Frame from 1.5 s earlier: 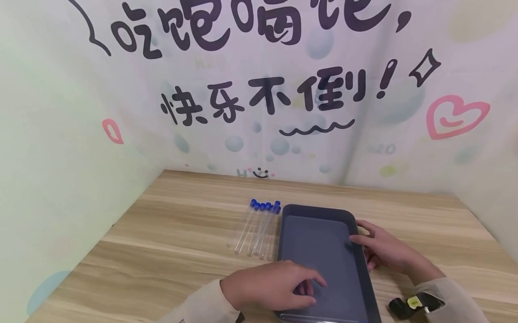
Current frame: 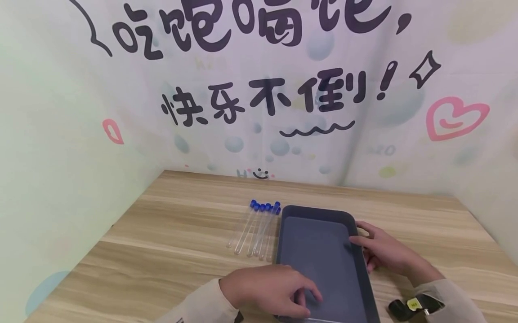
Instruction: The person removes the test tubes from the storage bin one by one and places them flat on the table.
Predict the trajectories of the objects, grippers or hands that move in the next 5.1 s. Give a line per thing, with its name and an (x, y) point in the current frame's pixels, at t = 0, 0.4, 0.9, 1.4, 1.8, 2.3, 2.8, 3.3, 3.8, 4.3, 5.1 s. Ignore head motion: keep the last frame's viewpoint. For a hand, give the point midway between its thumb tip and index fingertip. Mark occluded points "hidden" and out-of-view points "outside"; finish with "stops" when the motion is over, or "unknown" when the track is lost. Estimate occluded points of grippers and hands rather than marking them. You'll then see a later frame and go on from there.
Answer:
clear test tube with blue cap: (322, 321) (323, 320) (322, 321) (322, 320) (322, 319) (323, 317) (326, 314) (326, 312) (326, 311) (328, 301) (332, 292)

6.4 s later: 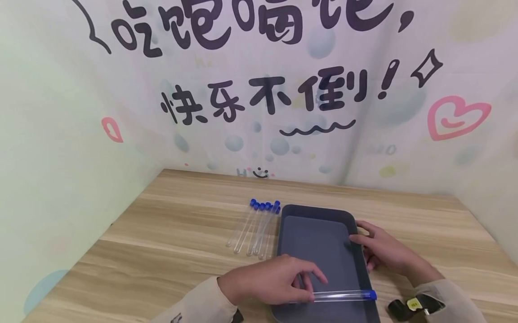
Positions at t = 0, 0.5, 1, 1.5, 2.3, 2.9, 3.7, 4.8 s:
clear test tube with blue cap: (333, 296) (336, 284) (329, 261) (325, 244) (308, 228) (309, 229) (295, 223) (295, 228)
left hand: (319, 291) (319, 280) (315, 258) (312, 247) (298, 232) (299, 233) (289, 227) (289, 232)

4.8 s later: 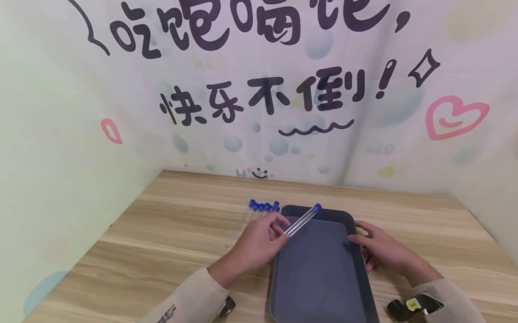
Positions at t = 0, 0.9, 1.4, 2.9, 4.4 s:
clear test tube with blue cap: (295, 228) (280, 222) (272, 221) (263, 228) (268, 237)
left hand: (288, 232) (277, 223) (272, 222) (266, 228) (270, 239)

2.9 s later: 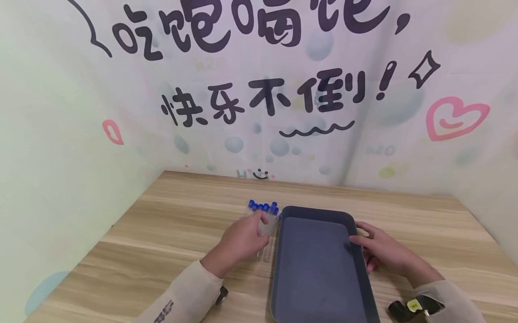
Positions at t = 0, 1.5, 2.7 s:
clear test tube with blue cap: (264, 229) (269, 238) (268, 239)
left hand: (267, 229) (271, 240) (271, 239)

